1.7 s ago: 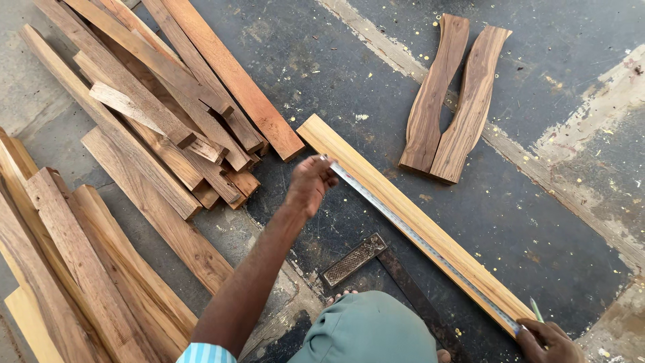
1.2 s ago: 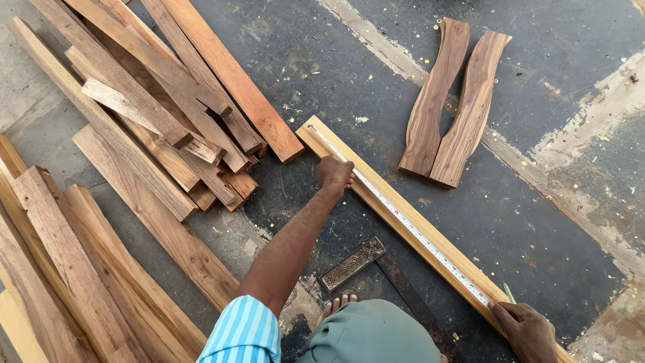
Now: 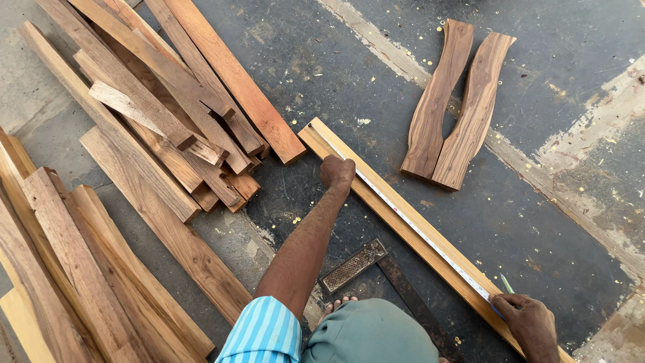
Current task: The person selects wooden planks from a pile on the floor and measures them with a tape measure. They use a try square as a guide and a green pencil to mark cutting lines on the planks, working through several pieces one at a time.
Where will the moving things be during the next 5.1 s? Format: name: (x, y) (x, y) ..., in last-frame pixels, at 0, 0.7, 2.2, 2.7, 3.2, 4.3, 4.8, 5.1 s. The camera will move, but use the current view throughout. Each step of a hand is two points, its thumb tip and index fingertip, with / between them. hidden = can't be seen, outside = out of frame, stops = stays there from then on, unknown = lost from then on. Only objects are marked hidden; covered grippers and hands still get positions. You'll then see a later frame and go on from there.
blue and white tape measure: (413, 227) (378, 238) (441, 250) (394, 230) (385, 236) (391, 241) stops
green pencil: (507, 285) outside hidden outside outside outside outside outside
left hand: (349, 165)/(348, 169) (314, 162)/(313, 166) (349, 161)/(348, 167) (482, 264)/(469, 256) outside outside outside outside
right hand: (491, 297)/(498, 303) outside (534, 345)/(573, 349) outside outside (515, 354)/(511, 351) (498, 346)/(500, 340) (499, 345)/(501, 340)

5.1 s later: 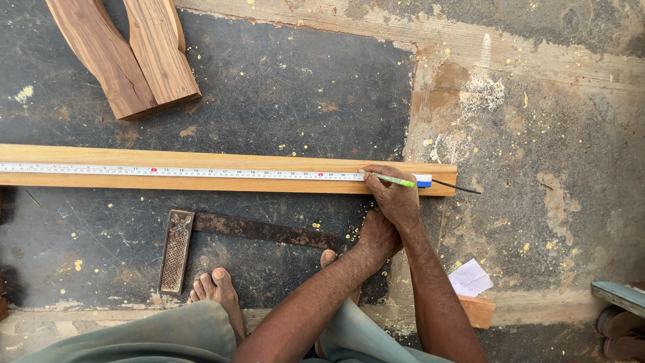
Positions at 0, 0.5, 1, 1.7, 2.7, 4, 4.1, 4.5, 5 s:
long pale yellow wooden plank: (202, 172) (202, 172) (202, 172) (225, 174) (212, 162) (212, 162) (212, 162) (215, 150) (310, 136)
blue and white tape measure: (212, 172) (212, 172) (409, 195) (377, 272) stops
green pencil: (393, 179) (399, 180) (423, 210) (418, 200) (375, 175) (363, 172) (369, 194) (383, 156) (453, 131)
rusty metal try square: (232, 226) (232, 226) (232, 226) (228, 231) (332, 161) (334, 160) (333, 160) (271, 178) (200, 238)
left hand: (404, 233)/(397, 218) (400, 234)/(392, 227) (320, 200)/(334, 180) (188, 256)/(154, 243) (307, 187)/(320, 129) (309, 185)/(322, 128) (310, 185)/(323, 128) (239, 172)/(217, 148) (173, 243)/(144, 240)
right hand: (365, 177)/(366, 170) (374, 175)/(375, 167) (410, 207)/(410, 186) (396, 217)/(419, 178) (356, 169)/(356, 160) (347, 164)/(347, 151) (351, 187)/(349, 175) (362, 177)/(378, 133) (442, 142)/(445, 119)

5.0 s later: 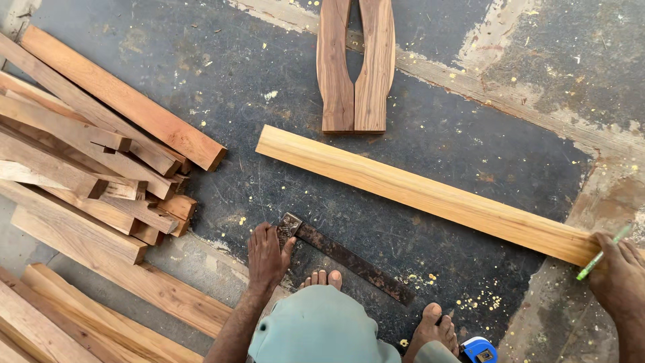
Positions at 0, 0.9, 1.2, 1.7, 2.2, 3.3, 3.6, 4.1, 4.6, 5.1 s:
long pale yellow wooden plank: (443, 200) (469, 209) stops
blue and white tape measure: (480, 352) (495, 333) (390, 284) (373, 271) (285, 167) (358, 117) (358, 116) (311, 114) (324, 113) (317, 113)
green pencil: (603, 253) (512, 336) (431, 290) (426, 262) (457, 250) (446, 316) stops
left hand: (292, 239)/(273, 227) (400, 260)/(399, 253) (404, 250)/(420, 274) (391, 268)/(390, 251) (298, 169)/(294, 166) (355, 123)/(349, 117) (356, 123)/(349, 117) (316, 119)/(308, 117) (328, 119)/(321, 116) (319, 118)/(313, 114)
right hand: (583, 258)/(596, 237) (487, 333)/(497, 310) (420, 287)/(414, 272) (397, 265)/(402, 262) (432, 246)/(437, 243) (427, 319)/(435, 313) stops

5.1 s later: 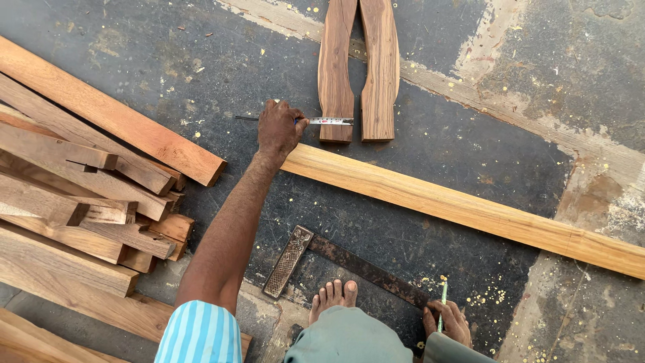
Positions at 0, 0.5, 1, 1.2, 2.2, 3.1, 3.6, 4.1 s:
long pale yellow wooden plank: (459, 209) (459, 209) (462, 211) (489, 222) (536, 229) stops
blue and white tape measure: (314, 121) (315, 119) (282, 159) (317, 193) (360, 203) stops
green pencil: (442, 307) (442, 306) (471, 207) (512, 219) (411, 202) (404, 209) stops
left hand: (308, 124)/(302, 121) (309, 122)/(302, 118) (276, 164)/(271, 166) (306, 192)/(303, 193) (352, 205)/(349, 202) (357, 203)/(354, 200) stops
right hand: (426, 313)/(431, 305) (426, 314)/(430, 306) (470, 231)/(474, 197) (511, 237)/(508, 206) (395, 211)/(404, 192) (392, 207)/(394, 202) stops

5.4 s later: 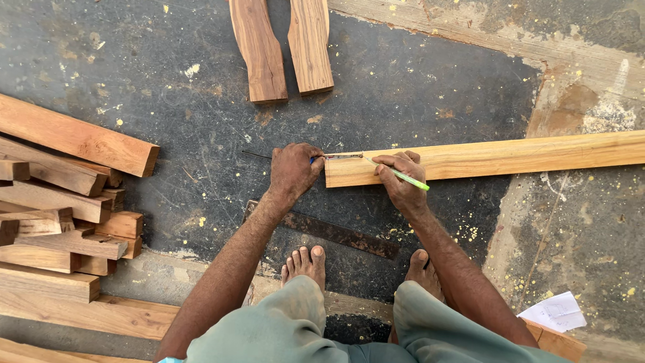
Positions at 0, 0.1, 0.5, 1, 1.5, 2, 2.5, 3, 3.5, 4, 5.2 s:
long pale yellow wooden plank: (506, 156) (506, 156) (506, 156) (506, 156) (512, 156) (425, 158) (401, 163) stops
blue and white tape measure: (326, 157) (326, 157) (325, 158) (325, 158) (315, 152) (289, 152) (392, 179) (396, 155) (400, 155) (395, 154) (411, 153)
green pencil: (405, 177) (400, 178) (398, 171) (399, 170) (448, 161) (382, 156) (449, 209) (515, 203) (505, 202) (504, 203) (501, 185)
left hand: (321, 161)/(321, 158) (321, 161)/(320, 159) (320, 162)/(318, 159) (321, 161)/(319, 159) (310, 154)/(308, 152) (287, 155)/(284, 152) (384, 179)/(379, 173) (395, 154)/(387, 152) (397, 156)/(388, 153) (392, 154)/(383, 152) (400, 152)/(392, 148)
right hand: (379, 168)/(377, 161) (376, 169)/(375, 161) (369, 166)/(371, 159) (370, 166)/(371, 160) (423, 175)/(438, 141) (369, 178)/(379, 138) (435, 194)/(439, 189) (498, 184)/(502, 181) (489, 184)/(493, 180) (488, 189)/(496, 181) (475, 174)/(474, 168)

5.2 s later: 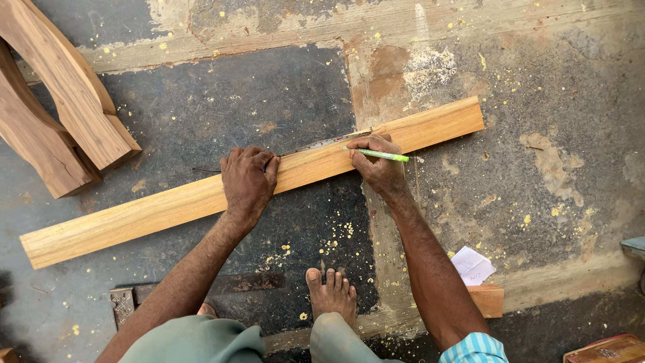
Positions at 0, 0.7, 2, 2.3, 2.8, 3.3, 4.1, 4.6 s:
blue and white tape measure: (290, 154) (292, 151) (223, 184) (265, 165) (253, 165) (248, 165) (258, 151) (196, 159)
green pencil: (381, 154) (375, 148) (280, 194) (293, 161) (296, 158) (290, 160) (311, 136) (344, 113)
left hand: (277, 160)/(270, 157) (282, 157)/(276, 155) (216, 188)/(211, 186) (258, 168)/(252, 164) (240, 171)/(234, 167) (233, 173)/(227, 170) (227, 167)/(222, 165) (79, 193)/(73, 189)
right hand: (352, 154)/(351, 148) (346, 147)/(347, 141) (274, 187)/(270, 172) (290, 164)/(285, 150) (294, 159)/(291, 144) (288, 162)/(287, 151) (308, 137)/(304, 133) (334, 120)/(336, 119)

